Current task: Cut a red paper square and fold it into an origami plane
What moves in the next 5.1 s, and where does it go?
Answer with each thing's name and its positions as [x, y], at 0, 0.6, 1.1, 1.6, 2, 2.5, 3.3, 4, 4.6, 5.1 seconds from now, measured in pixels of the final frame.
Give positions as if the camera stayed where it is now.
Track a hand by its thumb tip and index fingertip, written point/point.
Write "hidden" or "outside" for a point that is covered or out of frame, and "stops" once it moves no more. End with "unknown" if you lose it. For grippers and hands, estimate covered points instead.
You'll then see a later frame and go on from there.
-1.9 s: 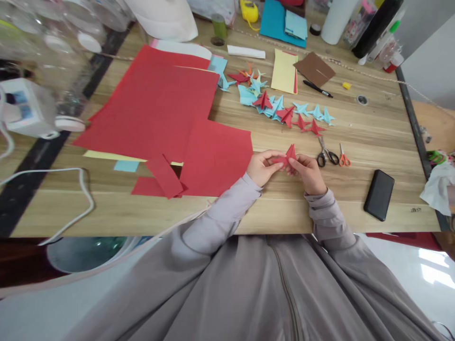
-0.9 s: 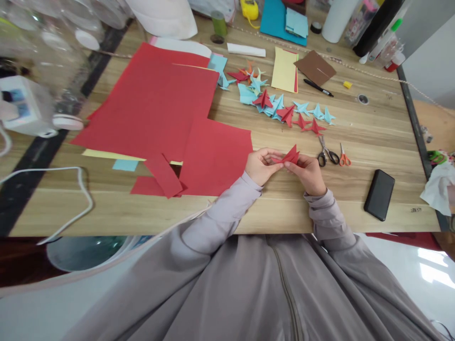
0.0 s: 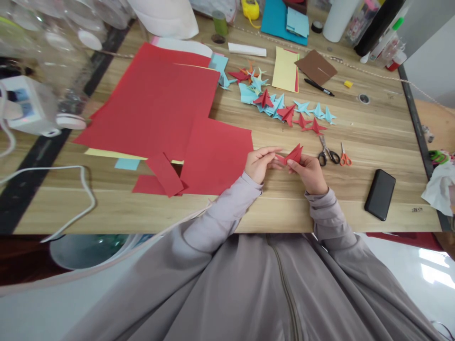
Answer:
red origami paper plane: [292, 158] [293, 160] [294, 159] [294, 159] [292, 160] [286, 152] [286, 151] [282, 153] [282, 156] [284, 158]
left hand: [278, 151]/[282, 150] [290, 162]/[283, 159] [291, 163]/[285, 163] [291, 165]/[282, 160] [289, 168]/[285, 161] [285, 158]/[280, 150] [284, 155]/[279, 143] [283, 156]/[279, 154] [284, 159]/[281, 150] [283, 156]/[281, 146]
right hand: [286, 160]/[287, 163] [293, 153]/[291, 163] [288, 159]/[288, 163] [284, 162]/[284, 165] [287, 162]/[285, 168] [289, 159]/[288, 159] [286, 156]/[287, 153] [287, 159]/[285, 156] [282, 164]/[287, 156] [285, 158]/[292, 146]

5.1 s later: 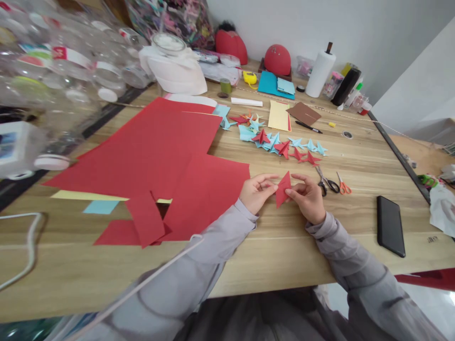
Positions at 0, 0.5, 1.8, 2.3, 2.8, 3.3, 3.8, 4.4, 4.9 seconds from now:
red origami paper plane: [284, 189] [282, 195] [280, 181] [280, 183] [271, 179] [274, 180] [272, 179] stops
black-handled scissors: [325, 183] [325, 183] [325, 183] [325, 183] [325, 183] [325, 183] [325, 182] [314, 188] [293, 208]
left hand: [283, 187]/[280, 177] [282, 186]/[276, 176] [284, 186]/[274, 179] [286, 190]/[280, 181] [277, 179]/[264, 184] [281, 181]/[269, 185] [279, 180]/[270, 180] stops
right hand: [285, 190]/[291, 177] [286, 192]/[290, 192] [284, 192]/[280, 197] [279, 196]/[278, 203] [274, 204]/[275, 208] [275, 197]/[276, 205] [322, 187]/[322, 182] [311, 195]/[316, 181] [291, 214]/[286, 205]

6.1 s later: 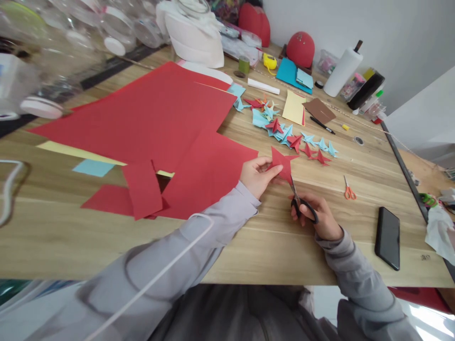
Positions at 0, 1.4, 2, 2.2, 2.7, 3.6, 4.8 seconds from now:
red origami paper plane: [282, 165] [282, 164] [282, 163] [282, 163] [281, 164] [284, 167] [302, 187]
black-handled scissors: [299, 201] [297, 200] [296, 200] [296, 200] [296, 202] hidden [333, 187]
left hand: [288, 167]/[280, 164] [287, 167]/[281, 165] [286, 166]/[278, 167] [286, 166]/[277, 168] [287, 164]/[280, 168] [289, 170]/[280, 169] [291, 186]/[290, 178]

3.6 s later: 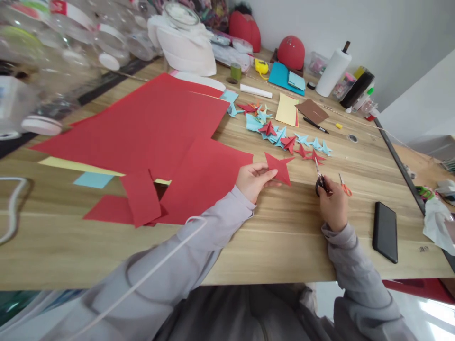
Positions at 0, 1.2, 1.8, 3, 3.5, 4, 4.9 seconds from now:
red origami paper plane: [278, 169] [296, 187] [289, 181] [289, 198] [290, 202] [286, 197] [283, 195]
left hand: [282, 171]/[274, 171] [285, 187]/[285, 179] [289, 182]/[280, 179] [296, 198]/[286, 189] [293, 192]/[288, 196] [288, 179]/[283, 190] [290, 182]/[281, 194]

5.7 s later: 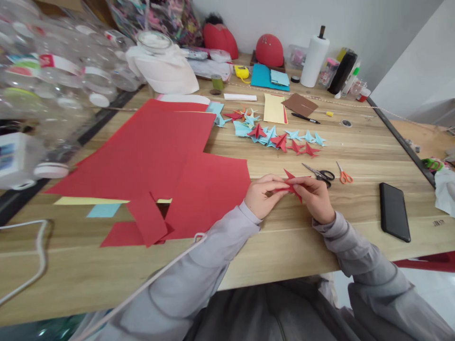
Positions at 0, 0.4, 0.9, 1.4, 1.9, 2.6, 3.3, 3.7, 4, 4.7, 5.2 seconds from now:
left hand: [289, 191]/[291, 189] [287, 190]/[291, 188] [291, 192]/[292, 192] [292, 189]/[285, 189] [291, 185]/[280, 187] stops

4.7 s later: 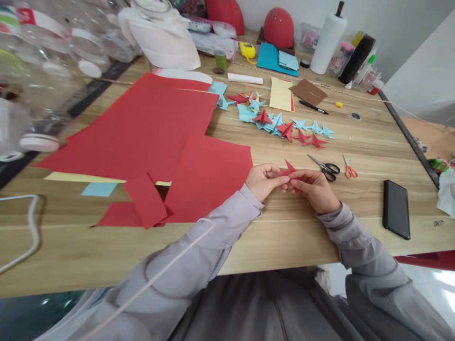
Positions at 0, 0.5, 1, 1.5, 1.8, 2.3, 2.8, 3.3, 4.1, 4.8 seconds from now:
left hand: [297, 179]/[282, 176] [295, 173]/[284, 174] [298, 180]/[282, 175] [299, 181]/[277, 178] [297, 180]/[273, 179] [300, 184]/[278, 178] [293, 173]/[276, 172] [296, 172]/[287, 172] [297, 186]/[292, 173] [293, 183]/[291, 181]

